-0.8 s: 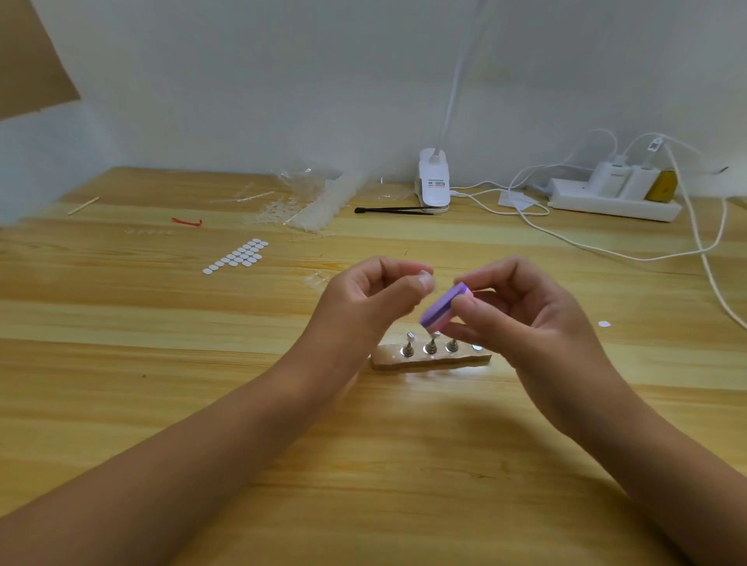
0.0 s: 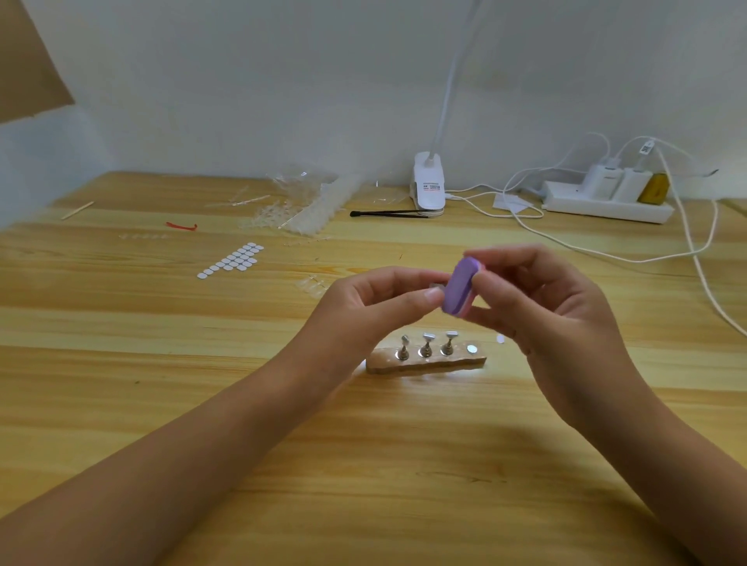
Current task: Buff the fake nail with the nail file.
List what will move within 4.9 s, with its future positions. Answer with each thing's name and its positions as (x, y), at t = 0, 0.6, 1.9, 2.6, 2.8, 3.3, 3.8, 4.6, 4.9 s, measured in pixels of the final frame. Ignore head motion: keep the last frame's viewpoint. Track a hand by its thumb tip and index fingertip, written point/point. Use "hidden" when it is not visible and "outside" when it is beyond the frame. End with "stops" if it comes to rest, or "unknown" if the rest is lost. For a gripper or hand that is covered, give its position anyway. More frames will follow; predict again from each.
purple and pink nail buffer: (461, 286) (432, 320) (462, 282) (465, 279) (445, 294) (448, 283) (419, 302) (446, 279) (432, 292)
fake nail on a metal holder: (437, 288) (430, 281) (441, 286) (435, 279) (428, 279) (423, 272) stops
left hand: (435, 297)/(451, 285) (435, 291)/(440, 274) (442, 295)/(452, 275) (431, 286)/(442, 268) (426, 282)/(437, 272) (424, 278)/(433, 267) (420, 275)/(427, 262) (432, 270)/(427, 261) (421, 275)/(428, 262)
right hand: (477, 284)/(469, 263) (453, 304)/(443, 294) (476, 285)/(465, 270) (482, 283)/(483, 267) (455, 294)/(461, 275) (463, 282)/(455, 274) (444, 290)/(440, 277) (461, 274)/(458, 265) (448, 289)/(453, 275)

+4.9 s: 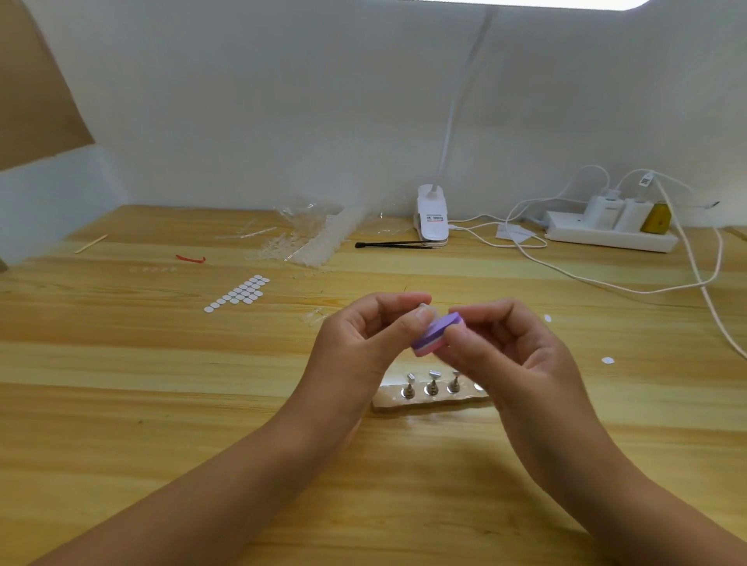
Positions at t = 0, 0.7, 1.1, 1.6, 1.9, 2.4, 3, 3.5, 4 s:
purple and pink nail buffer: (438, 334) (483, 312) (448, 346) (453, 343) (464, 322) (468, 314) (533, 270) (534, 351) (534, 351)
fake nail on a metal holder: (426, 308) (442, 325) hidden hidden hidden (430, 318) (434, 323) (448, 338) (479, 325)
left hand: (426, 314)/(432, 300) (437, 330)/(452, 308) (435, 331)/(451, 314) (442, 341)/(458, 316) (446, 341)/(460, 317) (430, 318)/(440, 309) (430, 318)/(439, 307) (444, 329)/(455, 335) (435, 310)/(448, 306)
right hand: (453, 330)/(458, 315) (502, 307)/(499, 294) (469, 338)/(450, 317) (469, 333)/(451, 310) (482, 324)/(466, 299) (481, 320)/(484, 303) (550, 269)/(554, 256) (452, 359)/(453, 307) (486, 341)/(480, 318)

